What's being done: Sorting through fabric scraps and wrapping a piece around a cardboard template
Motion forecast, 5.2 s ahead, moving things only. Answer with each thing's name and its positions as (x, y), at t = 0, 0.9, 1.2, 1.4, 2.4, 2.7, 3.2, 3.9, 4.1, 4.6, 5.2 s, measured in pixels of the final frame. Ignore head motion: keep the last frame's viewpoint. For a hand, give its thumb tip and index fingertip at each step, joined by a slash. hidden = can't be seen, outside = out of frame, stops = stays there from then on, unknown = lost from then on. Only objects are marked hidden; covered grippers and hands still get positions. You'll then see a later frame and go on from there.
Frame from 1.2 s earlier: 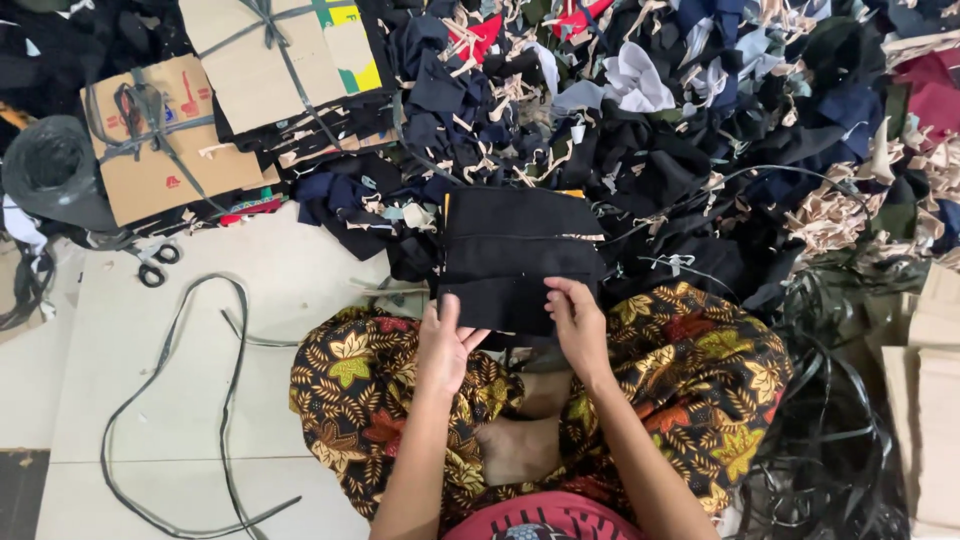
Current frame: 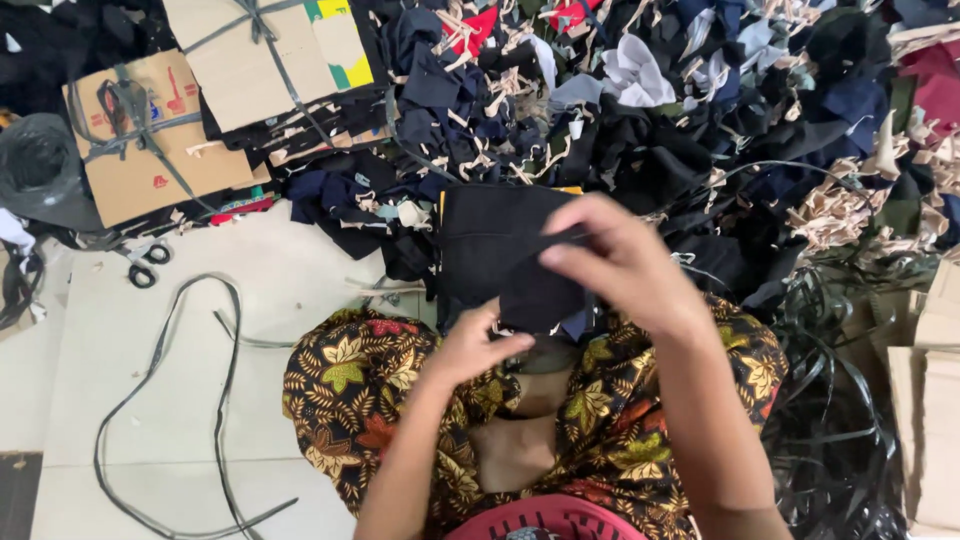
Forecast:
black fabric piece: (537, 285) (522, 305) (524, 293) (524, 293) (524, 293) (524, 293) (524, 293) (524, 293) (524, 293) (529, 300) (531, 299)
left hand: (532, 343)/(532, 299) (456, 278)/(437, 271) (502, 257)/(487, 216) (501, 256)/(488, 219) (511, 240)/(499, 207) (510, 237)/(494, 206) (509, 238)/(496, 205) (507, 238)/(491, 205) (506, 238)/(490, 206) (507, 236)/(491, 204) (496, 271)/(478, 237)
right hand: (547, 258)/(545, 234) (592, 307)/(609, 286) (519, 254)/(532, 214) (513, 256)/(526, 218) (519, 235)/(526, 200) (515, 236)/(525, 201) (536, 229)/(550, 197) (580, 214)/(584, 205) (592, 217)/(603, 204) (595, 296)/(611, 287) (595, 293)/(608, 279)

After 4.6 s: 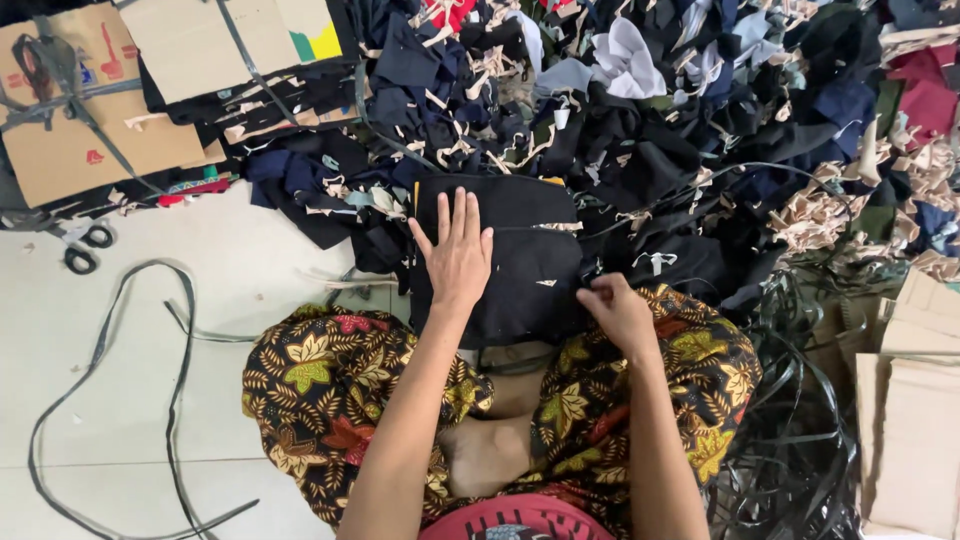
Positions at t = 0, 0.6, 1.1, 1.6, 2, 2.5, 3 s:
left hand: (488, 231)/(472, 196) (475, 267)/(458, 230) (532, 245)/(529, 201) (533, 244)/(534, 203) (530, 248)/(535, 210) (507, 231)/(489, 192) (546, 240)/(530, 197)
right hand: (577, 294)/(593, 285) (578, 291)/(590, 277) (584, 208)/(587, 214) (576, 204)/(577, 211) (576, 223)/(587, 227) (547, 211)/(546, 197) (535, 176)/(522, 166)

